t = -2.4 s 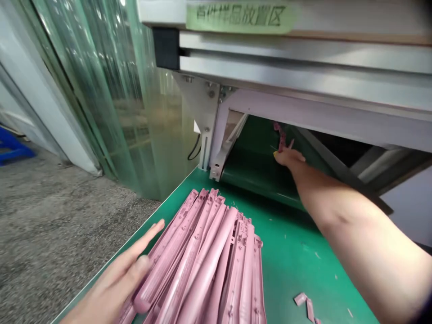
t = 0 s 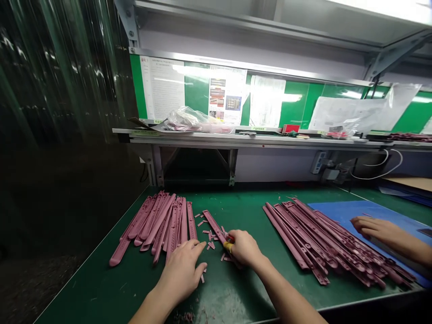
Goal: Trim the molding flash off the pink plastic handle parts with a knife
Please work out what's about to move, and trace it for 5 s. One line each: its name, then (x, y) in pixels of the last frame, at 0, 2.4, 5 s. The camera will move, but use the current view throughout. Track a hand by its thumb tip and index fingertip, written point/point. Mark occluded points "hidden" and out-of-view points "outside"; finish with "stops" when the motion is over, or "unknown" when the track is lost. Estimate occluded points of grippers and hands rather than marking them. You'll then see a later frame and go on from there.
red-handled trimming knife: (228, 238) (234, 282) hidden
pink plastic handle part: (216, 229) (189, 282) (171, 285)
left hand: (202, 262)/(207, 244) (190, 295)/(190, 267) (183, 241)/(185, 237)
right hand: (225, 238)/(227, 239) (224, 270)/(220, 286) (193, 323)/(195, 306)

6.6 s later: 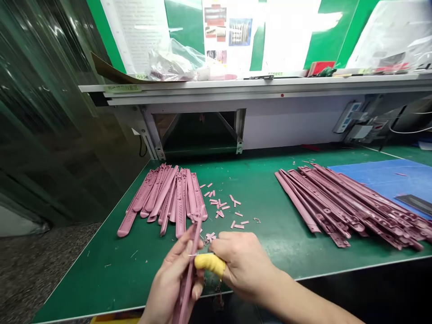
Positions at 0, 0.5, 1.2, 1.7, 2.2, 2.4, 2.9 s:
red-handled trimming knife: (208, 255) (197, 309) (220, 315) (231, 254) (217, 276) (217, 279) (213, 275)
pink plastic handle part: (189, 274) (141, 246) (140, 244) (155, 259) (141, 243) (125, 300) (167, 305)
left hand: (189, 239)/(194, 228) (141, 260)/(142, 229) (115, 219)/(119, 198) (171, 267)/(196, 249) (163, 274)/(200, 259) (171, 295)/(196, 261) (182, 297)/(198, 257)
right hand: (204, 257)/(217, 265) (204, 319)/(195, 314) outside/(193, 307) (230, 262)/(226, 270) (212, 273)/(226, 278) (215, 280)/(227, 282) (215, 276)/(226, 277)

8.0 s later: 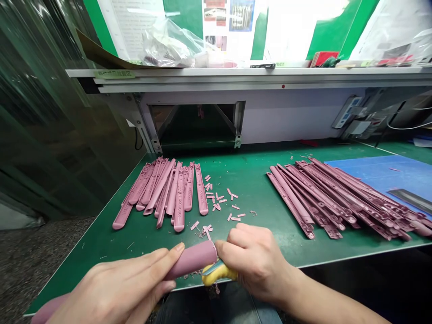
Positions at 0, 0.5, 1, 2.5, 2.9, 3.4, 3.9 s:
red-handled trimming knife: (217, 265) (217, 251) (217, 257) hidden (219, 219) (224, 219) (223, 221)
pink plastic handle part: hidden (129, 246) (153, 278) hidden hidden hidden hidden
pink plastic handle part: hidden hidden hidden (169, 258) (186, 268) (192, 260) (185, 266)
right hand: (216, 253)/(220, 253) (210, 256)/(219, 245) (207, 277)/(211, 255) unknown

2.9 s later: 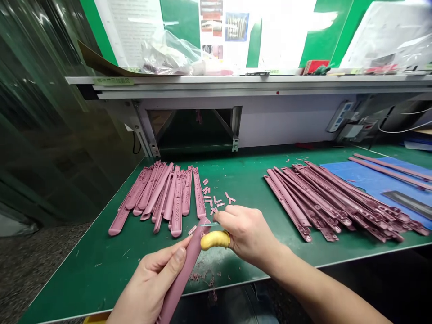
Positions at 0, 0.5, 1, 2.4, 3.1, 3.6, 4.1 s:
red-handled trimming knife: (216, 224) (220, 224) (219, 226) (206, 236) (189, 314) (193, 290) (235, 274)
pink plastic handle part: (182, 274) (188, 266) (182, 272) (185, 277) (117, 252) (136, 262) (148, 269)
left hand: (188, 246)/(198, 232) (204, 271)/(201, 236) (191, 252)/(195, 242) (191, 250)/(194, 239) (93, 234)/(116, 210) unknown
right hand: (207, 236)/(223, 230) (211, 236)/(221, 233) (210, 251)/(214, 236) (197, 247)/(215, 249) (195, 323)/(189, 319) (200, 295)/(195, 304) (206, 292)/(212, 297)

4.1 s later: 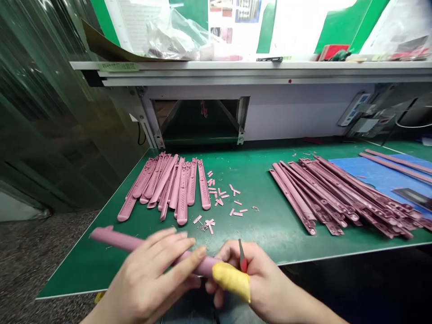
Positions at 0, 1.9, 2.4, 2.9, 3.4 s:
red-handled trimming knife: (243, 261) (214, 250) (220, 267) (262, 211) (265, 202)
pink plastic handle part: (159, 252) hidden (163, 217) (259, 221) hidden
pink plastic handle part: (182, 193) (182, 193) (182, 193) (182, 193) (192, 182)
right hand: (215, 275)/(220, 281) (213, 251)/(221, 252) (220, 270)/(230, 260) (247, 209)/(248, 201) (274, 203)/(259, 200)

